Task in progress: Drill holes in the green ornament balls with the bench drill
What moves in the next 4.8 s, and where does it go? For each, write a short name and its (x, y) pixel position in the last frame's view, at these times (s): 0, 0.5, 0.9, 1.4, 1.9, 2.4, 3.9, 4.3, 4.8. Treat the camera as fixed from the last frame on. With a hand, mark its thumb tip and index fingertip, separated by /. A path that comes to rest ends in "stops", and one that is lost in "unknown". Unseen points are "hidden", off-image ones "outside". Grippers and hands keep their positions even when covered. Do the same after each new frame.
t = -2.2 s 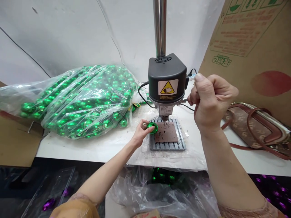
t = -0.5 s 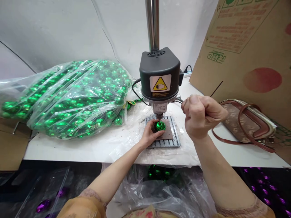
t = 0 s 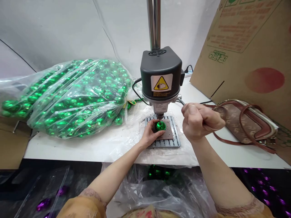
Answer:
green ornament ball: (161, 127) (161, 127) (163, 153) hidden hidden hidden hidden hidden hidden
green ornament ball: hidden hidden hidden hidden hidden (149, 122) (160, 127) stops
metal drill feed lever: (184, 105) (183, 102) (182, 96) (180, 96) (181, 95) (182, 97) (184, 101) (182, 102) (182, 104)
left hand: (165, 131)/(159, 122) (165, 131)/(160, 121) (169, 160)/(165, 146) (140, 124)/(143, 122) unknown
right hand: (189, 108)/(197, 124) (191, 93)/(197, 114) (187, 69)/(195, 92) (191, 69)/(194, 92) (190, 70)/(195, 94) (191, 70)/(197, 94) (194, 92)/(198, 114) (192, 103)/(200, 121) (188, 111)/(198, 125)

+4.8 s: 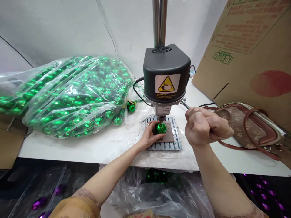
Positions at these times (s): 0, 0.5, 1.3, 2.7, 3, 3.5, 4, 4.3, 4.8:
green ornament ball: (131, 107) (131, 107) (131, 107) (160, 128) stops
metal drill feed lever: (187, 107) (187, 104) (187, 98) (190, 97) (190, 97) (189, 105) (188, 108) (188, 109) (189, 102)
left hand: (166, 135)/(161, 123) (166, 135)/(161, 123) (153, 159)/(155, 148) (163, 133)/(159, 122) (166, 133)/(161, 123) stops

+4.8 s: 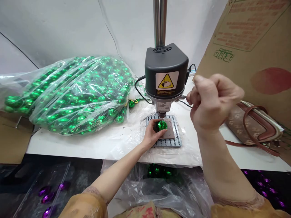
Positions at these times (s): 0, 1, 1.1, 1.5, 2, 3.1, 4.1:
green ornament ball: (132, 104) (138, 105) (142, 109) (155, 119) (161, 124) (163, 125) (163, 126)
metal drill feed lever: (187, 97) (186, 95) (186, 94) (188, 96) (188, 96) (187, 99) (187, 104)
left hand: (166, 129)/(160, 121) (142, 107)/(141, 104) (143, 107)/(144, 104) (155, 118)/(154, 114) (162, 129)/(159, 119) (166, 131)/(162, 120) (167, 131)/(162, 120)
right hand: (197, 81)/(204, 105) (197, 72)/(202, 96) (197, 72)/(202, 96) (199, 71)/(205, 96) (201, 72)/(205, 96) (199, 88)/(207, 110) (193, 110)/(201, 125)

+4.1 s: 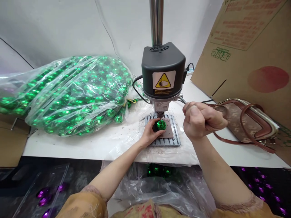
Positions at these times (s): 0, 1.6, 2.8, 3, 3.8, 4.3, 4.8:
green ornament ball: hidden hidden (149, 121) (151, 122) (160, 124) stops
metal drill feed lever: (185, 103) (183, 93) (187, 97) (186, 97) (187, 96) (186, 97) (185, 101)
left hand: (165, 130)/(161, 119) (135, 107)/(136, 105) (148, 117)/(149, 114) (154, 123)/(151, 116) (163, 131)/(158, 119) (166, 131)/(160, 120) (166, 131)/(160, 120)
right hand: (191, 110)/(199, 124) (195, 68)/(198, 92) (196, 69)/(203, 96) (196, 69)/(204, 96) (196, 70)/(201, 96) (196, 72)/(204, 98) (198, 96)/(203, 116)

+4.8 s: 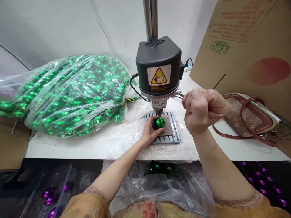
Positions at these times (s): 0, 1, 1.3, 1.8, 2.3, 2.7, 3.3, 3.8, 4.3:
green ornament ball: (161, 123) (158, 126) (168, 170) hidden hidden hidden hidden hidden hidden
green ornament ball: hidden hidden hidden hidden (137, 98) (143, 116) (155, 120) (160, 123) (160, 123)
metal drill feed lever: (183, 97) (183, 91) (182, 91) (180, 91) (180, 89) (181, 91) (183, 93) stops
left hand: (165, 128)/(159, 118) (164, 132)/(157, 123) (173, 184)/(174, 167) (137, 105)/(138, 103) (141, 96)/(140, 93) (140, 111)/(143, 109) (157, 123)/(154, 113) (163, 129)/(160, 117) (164, 129)/(160, 117)
right hand: (195, 91)/(202, 111) (191, 67)/(199, 93) (191, 66)/(201, 92) (192, 67)/(197, 93) (191, 70)/(197, 96) (192, 71)/(200, 96) (193, 70)/(200, 96) (194, 71)/(200, 95) (194, 83)/(200, 107)

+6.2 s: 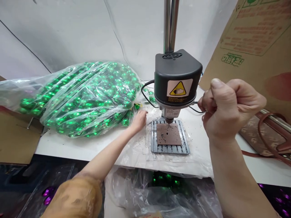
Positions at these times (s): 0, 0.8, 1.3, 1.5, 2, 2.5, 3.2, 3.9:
green ornament ball: (137, 107) (154, 124) (160, 125) (164, 126) (169, 129) (172, 131) stops
metal drill feed lever: (199, 102) (200, 104) (201, 104) (201, 104) (202, 105) (202, 105) (200, 109) (201, 108)
left hand: (145, 117)/(149, 115) (156, 126)/(158, 125) (159, 126)/(158, 118) (161, 125)/(161, 119) (166, 128)/(163, 121) (171, 136)/(167, 125) stops
right hand: (213, 82)/(215, 108) (214, 84)/(219, 109) (216, 84)/(221, 110) (215, 84)/(220, 109) (217, 85)/(220, 110) (215, 86)/(220, 112) (209, 110)/(214, 130) (208, 108)/(214, 129)

